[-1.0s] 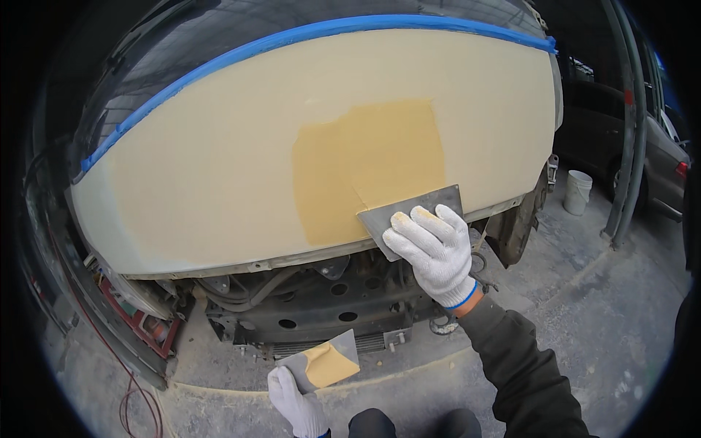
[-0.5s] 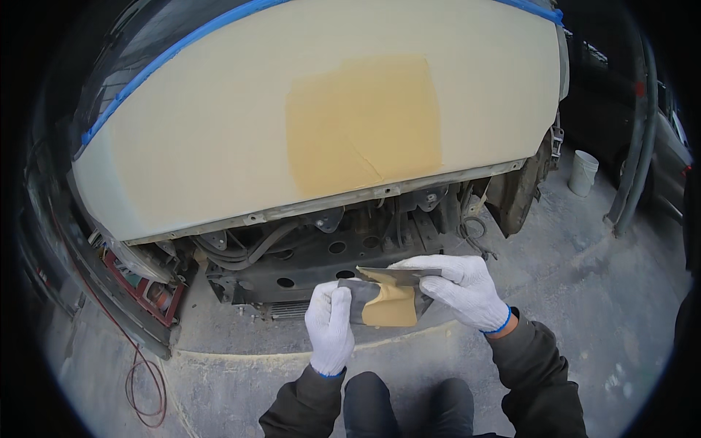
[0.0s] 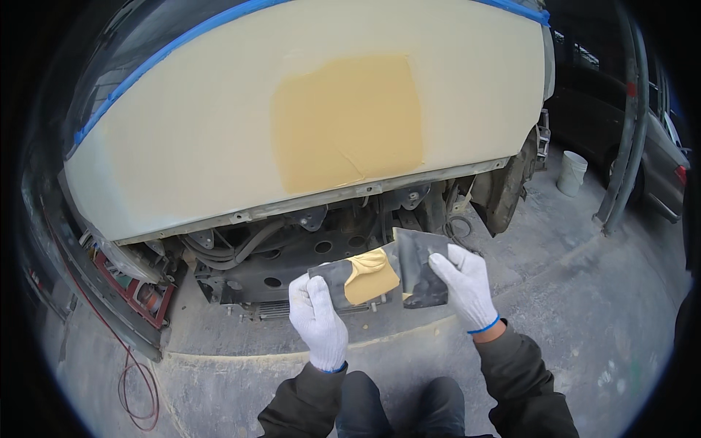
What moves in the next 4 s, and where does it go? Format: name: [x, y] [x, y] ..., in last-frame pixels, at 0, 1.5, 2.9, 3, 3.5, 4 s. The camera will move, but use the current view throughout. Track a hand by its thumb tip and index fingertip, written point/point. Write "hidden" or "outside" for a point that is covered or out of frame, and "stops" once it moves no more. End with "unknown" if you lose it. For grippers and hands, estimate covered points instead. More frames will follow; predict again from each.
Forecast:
wide metal putty spreader: [422, 267] [443, 141] [488, 82] [481, 62] [466, 163] [465, 265]
narrow metal putty scraper: [355, 279] [354, 315] [357, 318] [358, 315] [365, 311] [421, 290]
left hand: [312, 281]/[319, 279] [320, 315]/[328, 320] [320, 318]/[328, 325] [321, 316]/[329, 323] [332, 308]/[339, 318] [384, 272]/[387, 271]
right hand: [432, 258]/[420, 253] [438, 172]/[429, 153] [492, 109]/[482, 88] [490, 88]/[477, 67] [460, 190]/[455, 174] [473, 274]/[460, 252]

